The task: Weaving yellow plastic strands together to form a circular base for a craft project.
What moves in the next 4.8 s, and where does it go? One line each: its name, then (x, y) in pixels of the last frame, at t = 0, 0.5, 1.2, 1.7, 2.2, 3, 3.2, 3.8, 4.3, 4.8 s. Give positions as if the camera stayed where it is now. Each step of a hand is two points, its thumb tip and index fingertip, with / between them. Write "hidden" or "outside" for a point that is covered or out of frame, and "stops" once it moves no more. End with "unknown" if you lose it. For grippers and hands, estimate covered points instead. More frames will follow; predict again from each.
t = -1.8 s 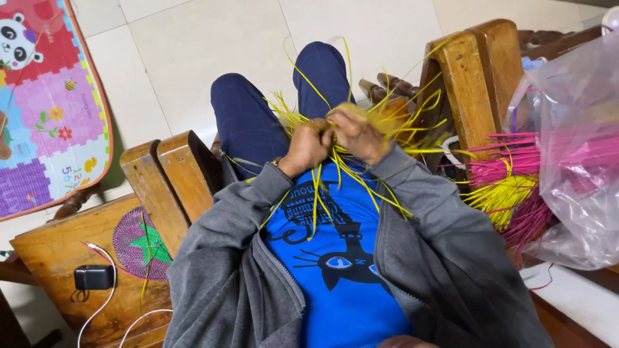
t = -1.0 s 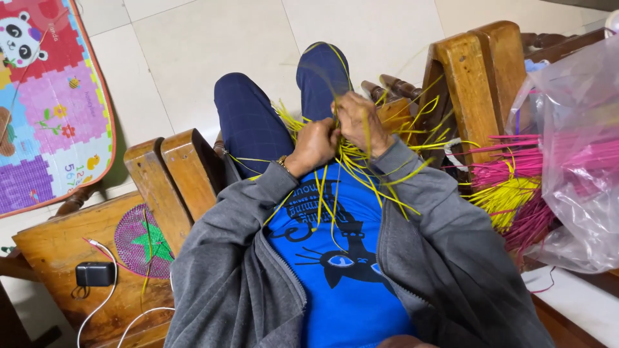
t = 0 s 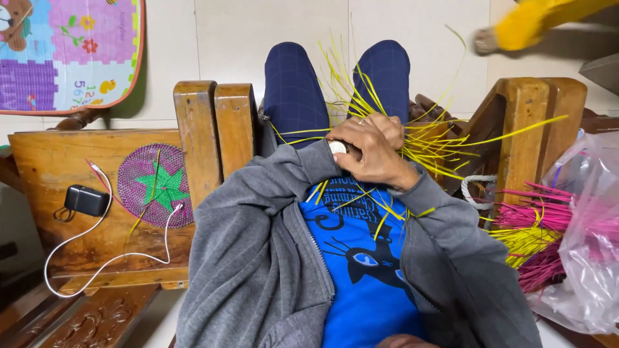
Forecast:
yellow woven base with loose strands: (395, 135) (396, 136) (392, 137) (378, 125) (377, 128) (381, 126) (376, 128) stops
left hand: (364, 128)/(365, 124) (334, 154)/(337, 150) (378, 127)/(383, 124) (375, 120)/(376, 120) (373, 120)/(375, 122) (377, 121)/(375, 126) (373, 119)/(367, 126) (375, 124)/(378, 126) (364, 121)/(367, 127) (371, 123)/(376, 128)
right hand: (330, 156)/(325, 138) (332, 167)/(326, 144) (330, 165)/(326, 134) (416, 113)/(424, 104) (386, 131)/(392, 128) (379, 138)/(380, 140) (375, 141)/(382, 138) (389, 117)/(376, 110) (380, 131)/(385, 119) (389, 130)/(383, 124)

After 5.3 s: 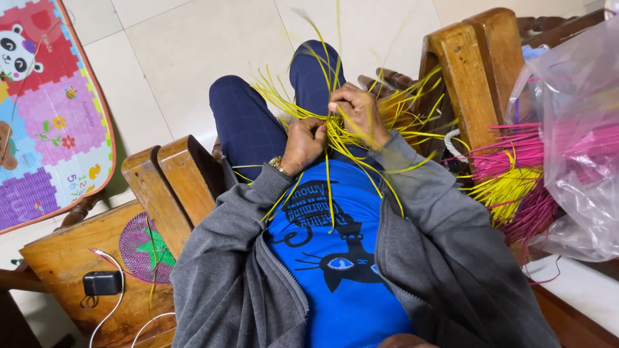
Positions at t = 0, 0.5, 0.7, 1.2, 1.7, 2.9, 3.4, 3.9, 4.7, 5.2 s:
left hand: (324, 126)/(327, 125) (328, 123)/(333, 125) (332, 123)/(334, 122) (331, 123)/(329, 122) (337, 118)/(333, 126) (334, 130)/(328, 131) (333, 130)/(320, 134) (335, 126)/(328, 128) (321, 105)/(316, 105) (334, 108)/(326, 102)
right hand: (330, 102)/(329, 105) (330, 153)/(326, 153) (338, 124)/(340, 109) (348, 70)/(349, 73) (357, 154)/(354, 142) (506, 153)/(514, 119) (491, 152)/(496, 124) (610, 139)/(587, 134) (482, 182)/(479, 186) (452, 177)/(451, 176)

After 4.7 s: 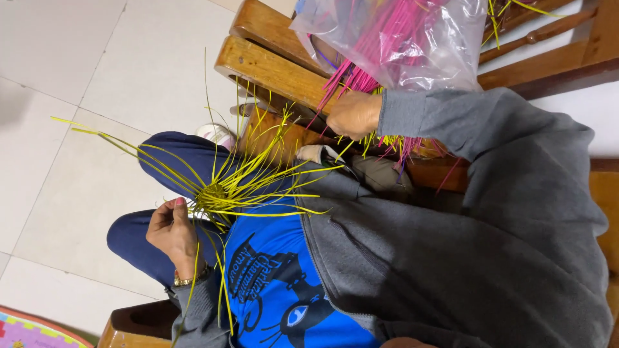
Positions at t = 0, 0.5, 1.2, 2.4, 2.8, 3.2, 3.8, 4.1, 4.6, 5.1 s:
single yellow plastic strand: hidden hidden hidden (193, 220) (187, 219) (154, 140) (206, 124) (205, 60) (196, 184) (168, 170)
left hand: (180, 197)/(177, 201) (179, 203)/(167, 206) (204, 221)/(211, 212) (184, 221)/(190, 220) (180, 221)/(189, 216) (193, 228)/(202, 221) (248, 259)/(260, 259) (273, 294)/(281, 296) (195, 199)/(196, 190) (181, 210)/(195, 206)
right hand: (353, 129)/(354, 135) (327, 150)/(327, 149) (212, 194)/(211, 194) (187, 220)/(185, 218) (190, 223)/(204, 216) (191, 216)/(193, 221) (201, 83)/(200, 88) (222, 54)/(217, 55) (175, 170)/(172, 170) (171, 179)/(172, 185)

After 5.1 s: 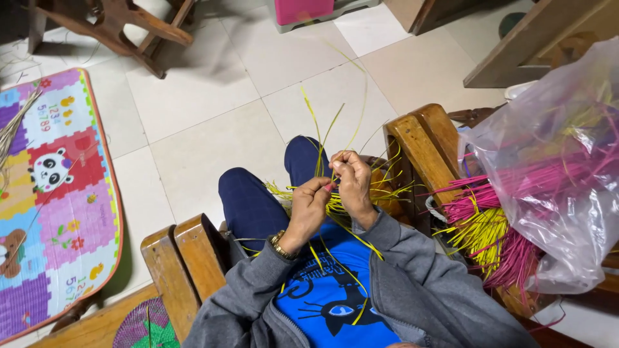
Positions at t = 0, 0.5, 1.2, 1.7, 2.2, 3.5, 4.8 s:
single yellow plastic strand: (343, 155) (362, 153) (377, 153) (350, 185) (395, 160) (349, 180) (380, 143)
left hand: (328, 182)/(338, 186) (342, 199)/(350, 203) (339, 199)/(345, 203) (341, 205)/(349, 198) (340, 203)/(348, 203) (349, 202)/(351, 181) (289, 198)/(299, 199)
right hand: (337, 161)/(334, 165) (372, 137)/(368, 140) (405, 119)/(407, 114) (362, 174)/(356, 176) (452, 118)/(449, 114) (346, 192)/(346, 193) (440, 118)/(434, 117)

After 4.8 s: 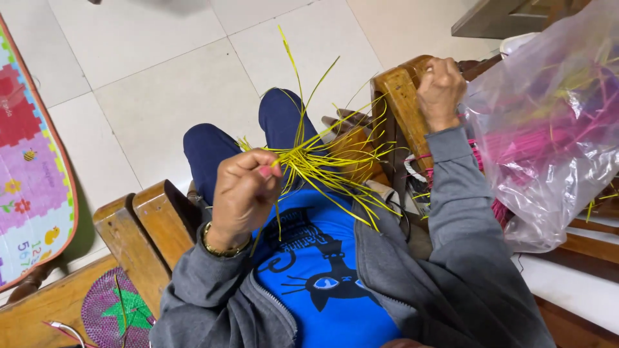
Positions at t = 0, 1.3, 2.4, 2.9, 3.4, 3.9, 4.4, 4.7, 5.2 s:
single yellow plastic strand: (372, 102) (332, 101) (304, 149) (305, 146) hidden hidden hidden hidden hidden
left hand: (269, 170)/(280, 170) (257, 125)/(264, 123) (280, 150)/(280, 145) (295, 145)/(288, 148) (292, 157)/(289, 160) (292, 155)/(293, 154) (289, 158)/(294, 161) stops
right hand: (436, 72)/(429, 70) (353, 109)/(357, 105) (318, 144)/(315, 146) (314, 149)/(320, 147) (307, 172)/(305, 168) (306, 161)/(297, 149) (298, 154)/(288, 155) (295, 157)/(292, 142) (296, 160)/(298, 162)

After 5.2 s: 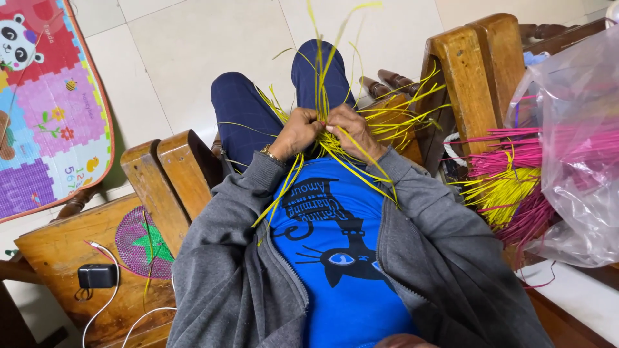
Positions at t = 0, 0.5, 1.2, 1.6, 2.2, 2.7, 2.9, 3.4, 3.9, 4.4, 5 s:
right hand: (326, 125)/(328, 127) (337, 127)/(335, 135) (335, 123)/(337, 125) (333, 142)/(331, 143) (333, 132)/(337, 129) (333, 128)/(324, 120) (335, 124)/(328, 115) (330, 114)/(327, 113) (329, 121)/(325, 121) (338, 114)/(333, 115) (329, 122)/(329, 121)

